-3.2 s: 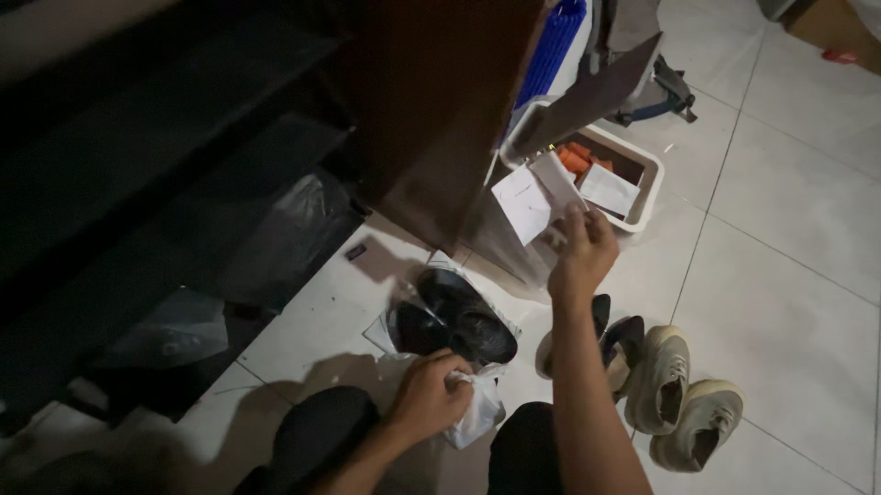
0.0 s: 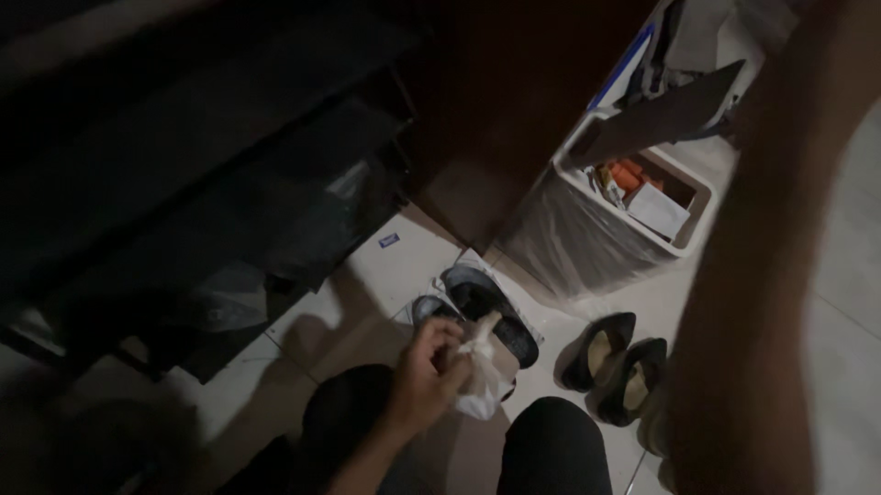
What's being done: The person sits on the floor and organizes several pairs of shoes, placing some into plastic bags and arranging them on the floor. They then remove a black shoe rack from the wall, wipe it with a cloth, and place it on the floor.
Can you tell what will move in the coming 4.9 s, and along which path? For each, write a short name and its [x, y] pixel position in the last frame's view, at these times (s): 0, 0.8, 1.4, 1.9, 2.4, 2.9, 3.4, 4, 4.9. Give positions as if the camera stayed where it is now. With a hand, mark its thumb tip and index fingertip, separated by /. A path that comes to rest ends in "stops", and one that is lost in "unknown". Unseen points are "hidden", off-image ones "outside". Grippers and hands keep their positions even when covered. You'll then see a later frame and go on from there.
white plastic bag: [480, 374] [474, 374] [472, 395] [480, 400] [476, 398] [466, 406] [475, 369] [463, 362] [480, 348]
left hand: [467, 359]/[459, 335] [469, 352]/[470, 330] [462, 370]/[470, 354] [471, 385]/[469, 368] [474, 355]/[468, 348] [459, 340]/[461, 347] [465, 371]/[463, 338] [435, 345]/[439, 329] [443, 348]/[434, 340]
right hand: outside [491, 358]/[489, 344] [485, 379]/[486, 366] [489, 378]/[490, 370] [493, 378]/[494, 371] [497, 385]/[497, 373] [496, 355]/[493, 339] [503, 348]/[499, 348] [546, 330]/[546, 326]

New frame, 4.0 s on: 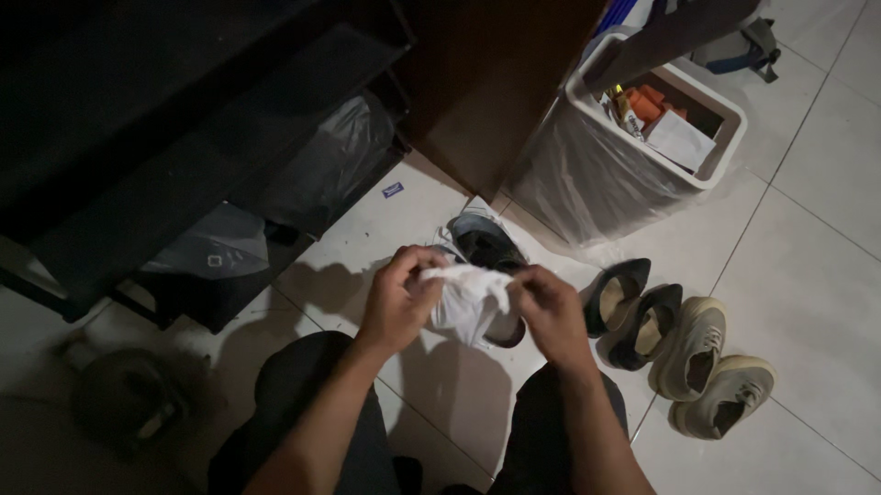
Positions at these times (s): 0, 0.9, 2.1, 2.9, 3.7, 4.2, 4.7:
white plastic bag: [468, 301] [486, 284] [468, 313] [475, 320] [454, 304] [438, 268] [475, 274]
cream heeled mule: hidden hidden hidden hidden hidden [545, 322] [639, 403]
left hand: [439, 283]/[442, 267] [446, 282]/[437, 277] [456, 300]/[452, 293] [446, 314]/[450, 312] [425, 296]/[430, 292] [411, 265]/[408, 261] [447, 246]/[444, 243]
right hand: [510, 286]/[506, 287] [555, 265]/[555, 261] [501, 302]/[494, 298] [478, 317]/[472, 312] [446, 297]/[439, 293] [617, 352]/[603, 336] [625, 466]/[613, 449]

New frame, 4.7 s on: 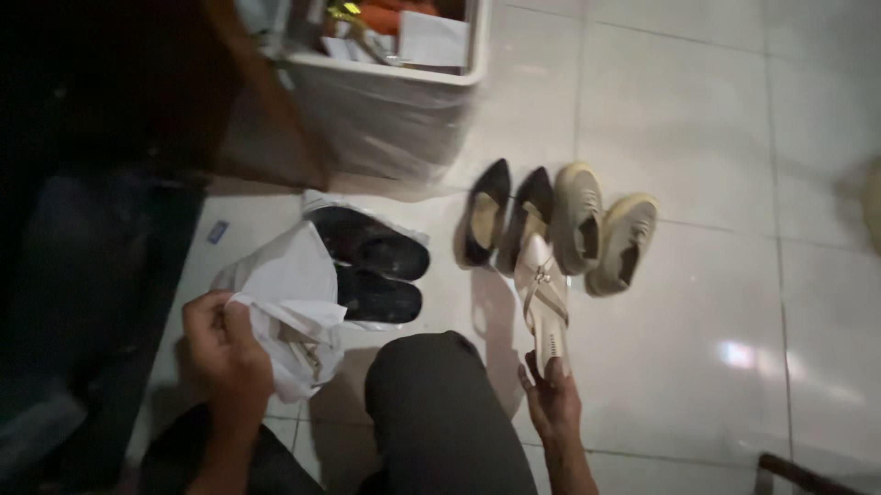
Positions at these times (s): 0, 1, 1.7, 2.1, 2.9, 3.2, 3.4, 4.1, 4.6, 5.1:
white plastic bag: [289, 305] [483, 261] [509, 255] [497, 258] [470, 235] [458, 236] [454, 236] [455, 253] [453, 285] [301, 339]
cream heeled mule: [544, 302] [561, 317] stops
cream heeled mule: hidden hidden hidden hidden [536, 309] [599, 341] [608, 344] [600, 332] stops
left hand: [232, 301]/[233, 297] [492, 240]/[489, 230] [524, 286]/[519, 264] [449, 261]/[453, 262] [422, 236]/[415, 229] [410, 242]/[404, 235] [406, 242]/[403, 231] [408, 267]/[399, 259] [429, 262]/[429, 249] [255, 332]/[238, 285]
right hand: [559, 362]/[549, 348] [485, 316]/[470, 298] [489, 320]/[510, 287] [479, 313]/[513, 273] [579, 367]/[557, 328] [580, 397]/[601, 369] [592, 396]/[616, 367] [605, 366]/[643, 354] [466, 292]/[463, 262] [284, 345]/[271, 338]

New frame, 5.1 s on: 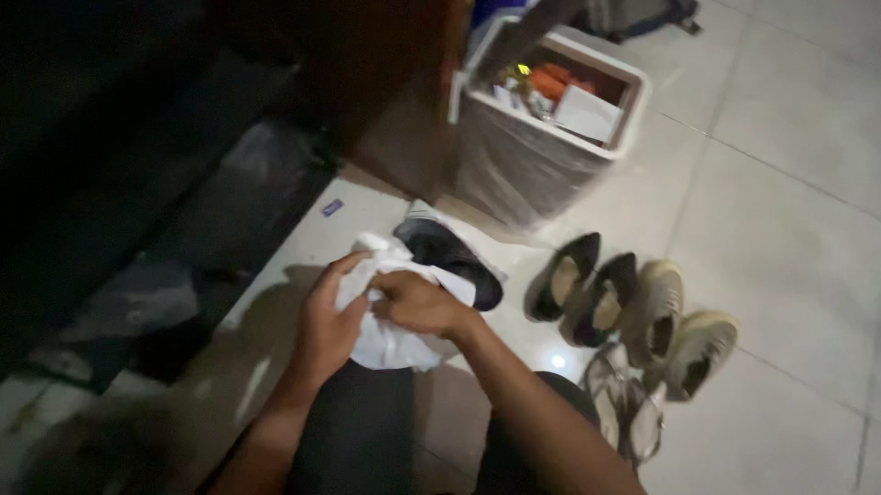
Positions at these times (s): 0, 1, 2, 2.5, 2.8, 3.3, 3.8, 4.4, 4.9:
clear plastic bag: [135, 300] [173, 297] [198, 289] [207, 301] [227, 314] [287, 311] [370, 299] [407, 315] [414, 338]
navy buckled flat shoe: hidden hidden hidden hidden hidden [236, 321] [332, 291] [394, 293] [434, 310]
navy buckled flat shoe: hidden hidden hidden hidden hidden [282, 291] [388, 278] [441, 297] hidden
left hand: [363, 292]/[367, 249] outside/[262, 494] [110, 316]/[108, 321] [124, 310]/[141, 318] [186, 332]/[205, 325] [255, 330]/[271, 316] [328, 296]/[324, 269] [371, 292]/[368, 284] [387, 312]/[400, 297]
right hand: [376, 313]/[365, 304] [177, 315]/[190, 281] [194, 283]/[189, 270] [167, 338]/[171, 334] [222, 358]/[230, 349] [282, 304]/[310, 291] [380, 253]/[397, 260] [438, 265]/[468, 229] [456, 282]/[457, 246]

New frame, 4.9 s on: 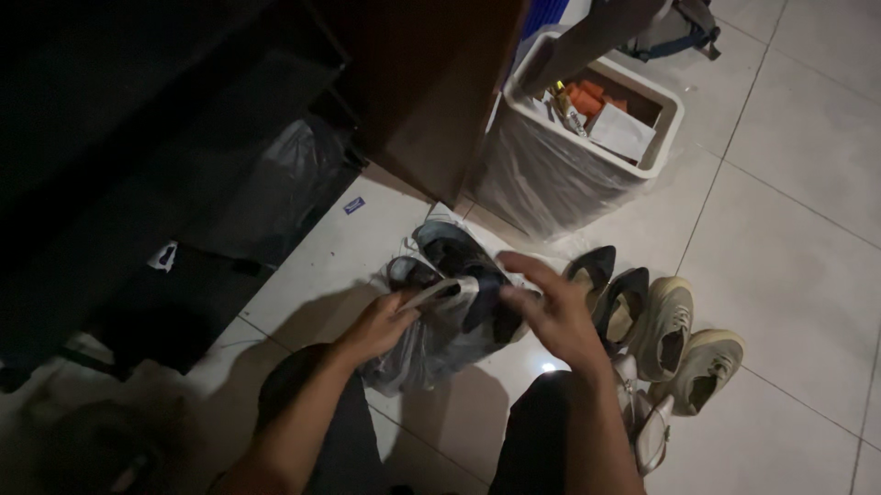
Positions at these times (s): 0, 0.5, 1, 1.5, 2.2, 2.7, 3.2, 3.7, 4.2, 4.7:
clear plastic bag: [434, 340] [441, 344] [460, 318] [511, 347] [524, 324] [580, 350] [609, 374] [598, 373] [617, 368] [604, 356]
navy buckled flat shoe: [461, 313] [477, 316] [527, 306] [612, 346] [697, 437] [692, 459] [714, 453] stops
navy buckled flat shoe: hidden hidden hidden hidden [530, 321] [588, 359] [617, 383] [604, 395] [619, 396] [607, 396]
left hand: [414, 314]/[426, 299] [428, 306]/[430, 305] [438, 298]/[451, 283] [505, 317]/[525, 299] [531, 312]/[539, 302] [585, 311]/[588, 321] [612, 326]/[619, 342] [586, 318]/[586, 332] [597, 307]/[588, 321] [583, 295]/[584, 305]
right hand: [499, 289]/[499, 254] [497, 313]/[500, 283] [569, 297]/[579, 277] [680, 346]/[687, 334] outside outside [685, 450]/[704, 443] [679, 412]/[688, 397] [684, 407]/[670, 405] [657, 426]/[653, 408]

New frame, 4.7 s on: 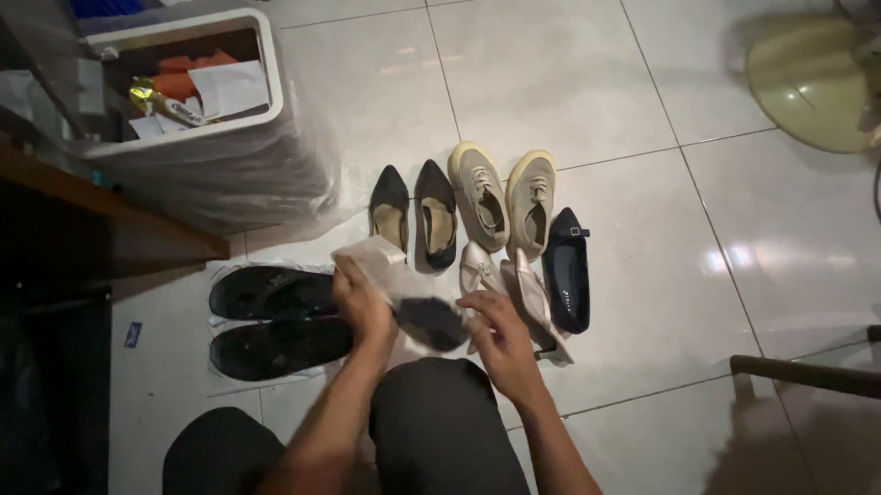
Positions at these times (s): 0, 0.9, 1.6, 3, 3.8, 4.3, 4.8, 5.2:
clear plastic bag: [399, 290] [429, 294] [447, 262] [370, 228] [352, 259] [328, 273] outside hidden
navy buckled flat shoe: [427, 320] [458, 321] [459, 280] [625, 272] [605, 255] [576, 262] [576, 262] hidden
left hand: [343, 254]/[367, 254] [421, 274]/[398, 253] [407, 253]/[408, 265] [369, 255]/[363, 256] [340, 285]/[336, 269] [340, 294]/[333, 285] outside/[131, 474] outside
right hand: [470, 315]/[464, 299] [514, 321]/[511, 318] [520, 324]/[510, 330] [627, 336]/[640, 325] [603, 306]/[619, 302] [353, 295]/[361, 234] outside outside/[56, 473]

